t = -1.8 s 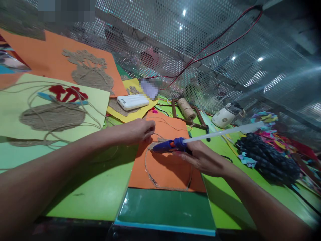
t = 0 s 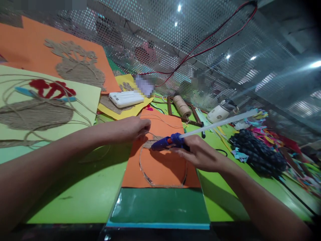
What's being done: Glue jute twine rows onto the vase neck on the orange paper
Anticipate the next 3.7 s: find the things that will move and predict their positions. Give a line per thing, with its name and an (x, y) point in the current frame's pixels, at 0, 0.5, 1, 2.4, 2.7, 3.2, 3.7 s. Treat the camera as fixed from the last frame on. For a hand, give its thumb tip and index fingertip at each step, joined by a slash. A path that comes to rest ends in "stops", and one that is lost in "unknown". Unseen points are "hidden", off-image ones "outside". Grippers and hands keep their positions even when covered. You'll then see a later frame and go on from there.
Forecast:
blue hot glue gun: (171, 142) (175, 142) (181, 144) (191, 144) (182, 142) (186, 143) (192, 143)
right hand: (172, 150)/(177, 154) (176, 150)/(181, 155) (181, 151)/(191, 157) (189, 151)/(198, 157) (183, 151)/(189, 156) (186, 152)/(198, 158) (191, 151)/(199, 157)

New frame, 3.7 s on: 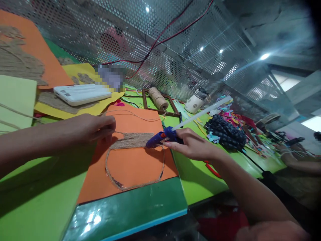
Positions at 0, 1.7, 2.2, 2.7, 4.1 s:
blue hot glue gun: (165, 137) (180, 137) (180, 138) (182, 137) (186, 121)
right hand: (164, 145)/(174, 149) (176, 144)/(184, 149) (179, 145)/(187, 149) (180, 144)/(190, 149) (188, 128)/(186, 121)

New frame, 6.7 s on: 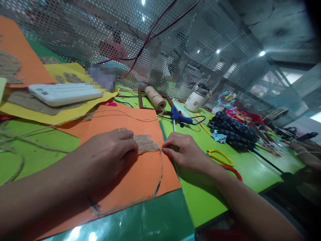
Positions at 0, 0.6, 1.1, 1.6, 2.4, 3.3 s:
left hand: (134, 153)/(128, 164) (139, 146)/(140, 149) (139, 151)/(133, 161) (134, 154)/(130, 162) (134, 151)/(129, 162) (132, 152)/(128, 166)
right hand: (164, 148)/(162, 152) (164, 152)/(161, 153) (169, 147)/(162, 147) (166, 152)/(161, 156) (164, 154)/(158, 159) (164, 155)/(158, 159)

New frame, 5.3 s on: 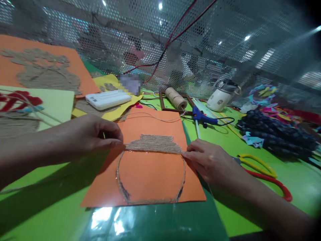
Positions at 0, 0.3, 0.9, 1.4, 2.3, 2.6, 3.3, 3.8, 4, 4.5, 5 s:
jute twine strand: (152, 151) (154, 152) (153, 153) (153, 153) (154, 152) (154, 152) (150, 152) (150, 151) (149, 152) (148, 151) (145, 152)
right hand: (189, 157)/(187, 165) (188, 158)/(187, 167) (188, 160)/(186, 167) (188, 160)/(185, 166) (186, 155)/(184, 159) (193, 148)/(184, 150) (169, 166)/(163, 158) (173, 164)/(162, 153) (165, 167)/(156, 153) (160, 168)/(153, 152) (153, 172)/(150, 155)

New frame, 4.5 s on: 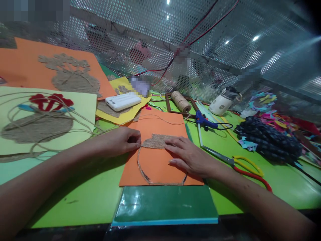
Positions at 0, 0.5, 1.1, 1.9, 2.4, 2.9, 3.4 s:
jute twine strand: (158, 148) (156, 149) (151, 148) (150, 148) (145, 148) (145, 147) (153, 149)
right hand: (168, 162)/(162, 149) (163, 165)/(159, 151) (160, 165)/(155, 153) (159, 165)/(154, 152) (153, 164)/(148, 151) (156, 160)/(148, 146) (164, 160)/(160, 154)

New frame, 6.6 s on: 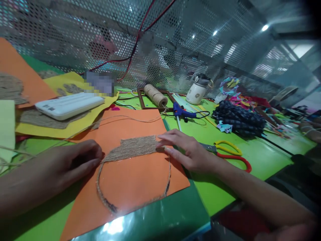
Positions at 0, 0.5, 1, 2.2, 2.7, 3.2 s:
scissors with red and yellow handles: (215, 150) (215, 150) (215, 150) (213, 149) (190, 154) (161, 150)
jute twine strand: hidden (129, 158) (133, 155) (131, 155) (126, 159) (103, 164)
right hand: (168, 150)/(155, 140) (159, 162)/(148, 152) (175, 128)/(179, 130) (223, 158)/(208, 141) (204, 156)/(184, 149) (167, 151)/(154, 147)

